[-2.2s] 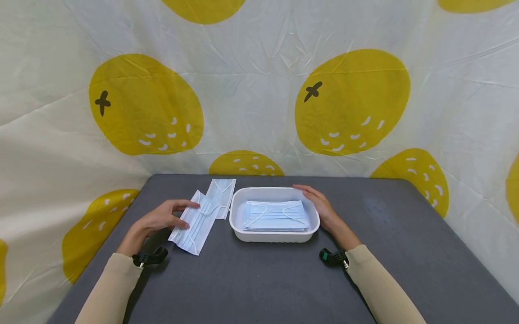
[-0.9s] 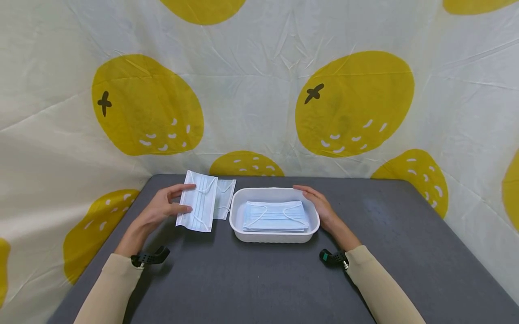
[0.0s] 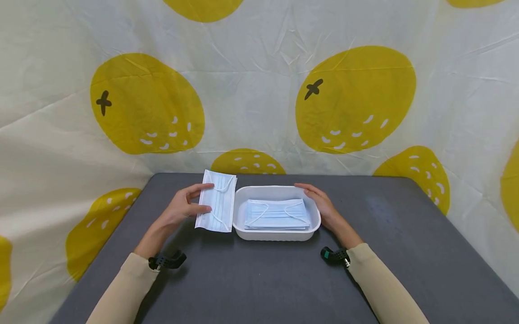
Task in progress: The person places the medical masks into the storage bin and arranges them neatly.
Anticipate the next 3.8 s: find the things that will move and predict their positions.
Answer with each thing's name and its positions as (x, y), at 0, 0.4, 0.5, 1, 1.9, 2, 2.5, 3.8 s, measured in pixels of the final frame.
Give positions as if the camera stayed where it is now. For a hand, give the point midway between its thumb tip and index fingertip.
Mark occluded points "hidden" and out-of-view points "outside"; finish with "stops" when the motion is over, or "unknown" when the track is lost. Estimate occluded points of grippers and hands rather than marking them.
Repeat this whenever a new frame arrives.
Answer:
light blue medical mask: (216, 201) (232, 200) (234, 199) (248, 197) (262, 199) (264, 200) (273, 205) hidden
left hand: (217, 198) (232, 197) (235, 196) (249, 191) (267, 192) (269, 193) (280, 198) unknown

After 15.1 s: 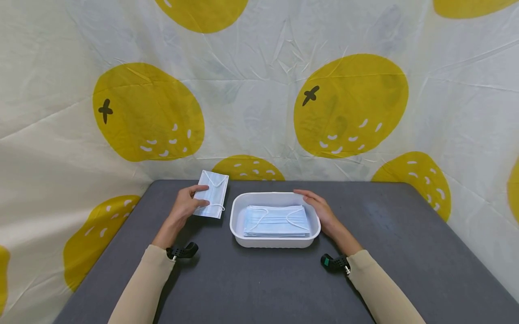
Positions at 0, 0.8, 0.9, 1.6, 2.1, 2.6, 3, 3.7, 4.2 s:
light blue medical mask: (211, 194) (212, 188) (214, 187) (219, 185) (222, 187) (229, 188) (236, 190) (256, 194) hidden
left hand: (211, 196) (213, 189) (214, 188) (219, 187) (223, 188) (229, 189) (236, 192) (256, 195) unknown

